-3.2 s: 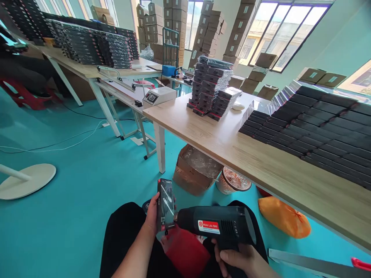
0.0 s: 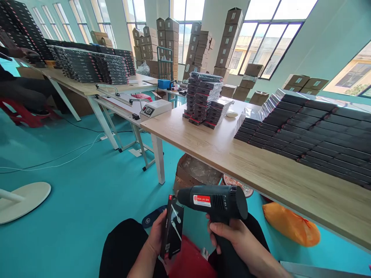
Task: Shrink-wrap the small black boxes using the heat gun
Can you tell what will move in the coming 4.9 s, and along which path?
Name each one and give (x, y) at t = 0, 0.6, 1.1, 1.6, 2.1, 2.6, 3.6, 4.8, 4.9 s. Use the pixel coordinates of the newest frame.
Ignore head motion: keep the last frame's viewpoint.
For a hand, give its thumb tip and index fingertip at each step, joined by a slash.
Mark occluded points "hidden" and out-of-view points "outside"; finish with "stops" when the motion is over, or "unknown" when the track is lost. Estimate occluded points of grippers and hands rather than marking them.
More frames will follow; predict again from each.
black heat gun with red label: (214, 202) (201, 240) (216, 212) (208, 240) (213, 232) (203, 248) (197, 243) (214, 223) (204, 227)
small black cable box in shrink film: (173, 227) (172, 223) (171, 221) (169, 221) (168, 218) (163, 215) (173, 218) (157, 215) (154, 214)
right hand: (209, 227)/(205, 227) (210, 267)/(209, 263) (210, 237)/(210, 239) (221, 273)/(220, 267) (216, 269)/(220, 272) outside/(208, 257) (211, 269)/(211, 265) (209, 252)/(206, 253) (206, 251)/(206, 255)

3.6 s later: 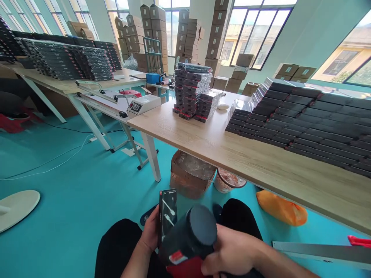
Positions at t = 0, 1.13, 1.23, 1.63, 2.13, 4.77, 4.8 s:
black heat gun with red label: (189, 238) (206, 216) (196, 221) (206, 213) (193, 221) (222, 209) (221, 208)
small black cable box in shrink film: (168, 214) (152, 212) (149, 212) (156, 211) (150, 212) (155, 228) (157, 228)
left hand: (163, 206)/(169, 202) (148, 206)/(150, 208) (147, 207)/(149, 209) (148, 206)/(150, 208) (148, 207)/(153, 202) (150, 209)/(166, 202) (151, 209)/(166, 202)
right hand: (203, 261)/(203, 258) (200, 245)/(199, 246) (198, 245)/(199, 248) (199, 241)/(201, 249) (195, 244)/(198, 254) (223, 222)/(216, 224) (222, 221)/(215, 223)

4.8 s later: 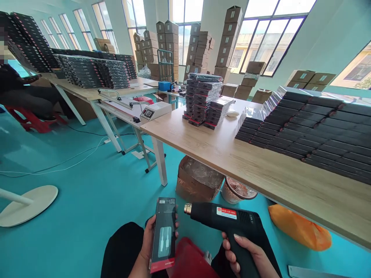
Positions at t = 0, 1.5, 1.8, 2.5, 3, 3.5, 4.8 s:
black heat gun with red label: (231, 220) (216, 206) (199, 235) (220, 227) (204, 233) (220, 224) (222, 219)
small black cable box in shrink film: (164, 234) (173, 231) (173, 220) (166, 219) (157, 217) (160, 218) (173, 233)
left hand: (160, 213)/(174, 208) (169, 216)/(177, 215) (169, 214)/(171, 215) (159, 208)/(168, 205) (152, 211)/(158, 207) (152, 213)/(158, 205) (167, 223)/(170, 217)
right hand: (232, 234)/(224, 236) (216, 221)/(212, 222) (209, 269)/(209, 267) (216, 262)/(216, 267) (205, 259)/(209, 271) (215, 246)/(213, 251) (224, 242)/(217, 242)

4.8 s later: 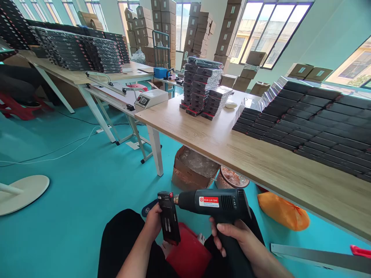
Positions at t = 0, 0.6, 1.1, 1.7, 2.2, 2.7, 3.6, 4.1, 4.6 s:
black heat gun with red label: (217, 205) (212, 207) (209, 204) (219, 200) (205, 207) (216, 200) (208, 245) (209, 193) (196, 197)
small black cable box in shrink film: (169, 219) (169, 207) (170, 207) (172, 204) (164, 206) (163, 210) (161, 220) (164, 221) (166, 227)
left hand: (164, 210)/(166, 204) (171, 214)/(172, 203) (169, 214)/(170, 202) (168, 211)/(170, 200) (167, 210)/(169, 201) unknown
right hand: (218, 224)/(211, 225) (217, 229)/(214, 227) (208, 226)/(207, 223) (217, 219)/(215, 218) (208, 228)/(206, 227) (214, 223)/(212, 221) outside/(222, 277) (207, 209)/(203, 210) (200, 221)/(199, 219)

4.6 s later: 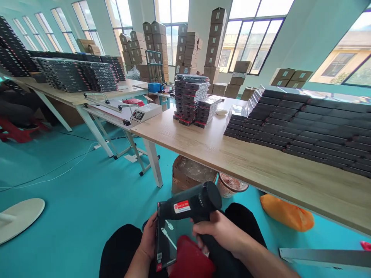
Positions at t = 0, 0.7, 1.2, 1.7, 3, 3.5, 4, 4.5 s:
black heat gun with red label: (191, 205) (211, 220) (199, 231) (198, 212) (203, 203) (213, 246) (211, 254) (195, 248)
small black cable box in shrink film: (166, 240) (157, 222) (160, 221) (164, 219) (167, 234) (163, 237) (158, 241) (160, 238)
left hand: (163, 212)/(167, 211) (148, 212)/(154, 211) unknown
right hand: (196, 229)/(196, 227) (211, 254)/(210, 257) (203, 256)/(206, 261) (202, 237)/(200, 236) (204, 226)/(201, 224) outside outside (213, 277)/(212, 273)

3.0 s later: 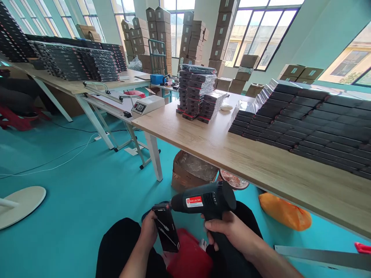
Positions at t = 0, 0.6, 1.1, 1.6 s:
black heat gun with red label: (205, 201) (214, 245) (213, 253) (196, 246)
small black cable box in shrink film: (166, 228) (162, 231) stops
right hand: (206, 224)/(202, 222) outside outside (215, 277)/(214, 273)

